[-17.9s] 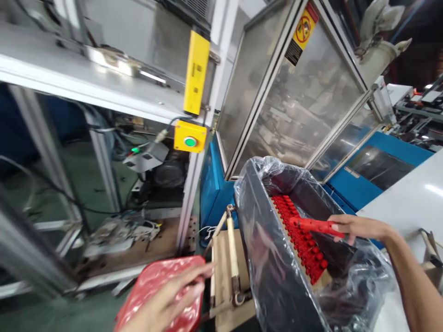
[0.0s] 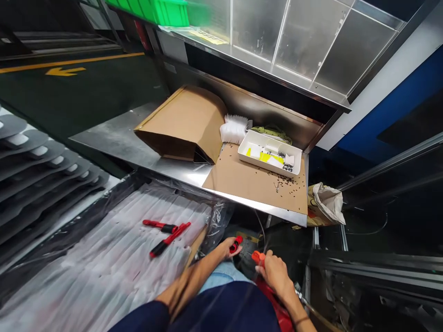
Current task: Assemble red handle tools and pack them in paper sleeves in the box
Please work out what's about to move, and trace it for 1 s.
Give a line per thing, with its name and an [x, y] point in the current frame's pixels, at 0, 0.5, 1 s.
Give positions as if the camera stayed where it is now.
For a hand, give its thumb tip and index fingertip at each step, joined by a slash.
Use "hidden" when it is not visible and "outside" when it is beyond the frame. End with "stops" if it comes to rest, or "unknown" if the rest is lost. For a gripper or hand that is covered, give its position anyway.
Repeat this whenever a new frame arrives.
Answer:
orange-handled screwdriver: [258, 258] [248, 255] [259, 245]
right hand: [262, 266]/[267, 257] [252, 265]/[256, 254] [259, 255]/[265, 248]

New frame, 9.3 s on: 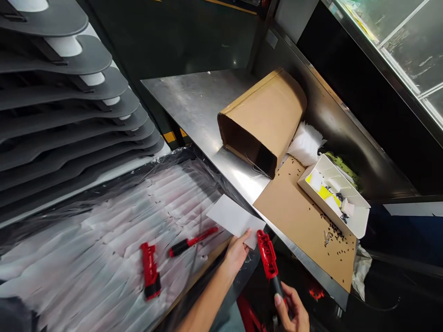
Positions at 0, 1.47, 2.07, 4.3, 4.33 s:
red handle tool with black grip: hidden [262, 262] [255, 268] hidden hidden
white paper sleeve: [235, 219] [248, 230] [250, 243] [233, 206] [234, 208]
left hand: [251, 230]/[251, 222] [253, 240]/[255, 246] [254, 251]/[257, 258] [212, 289]/[217, 282] [212, 290]/[217, 282]

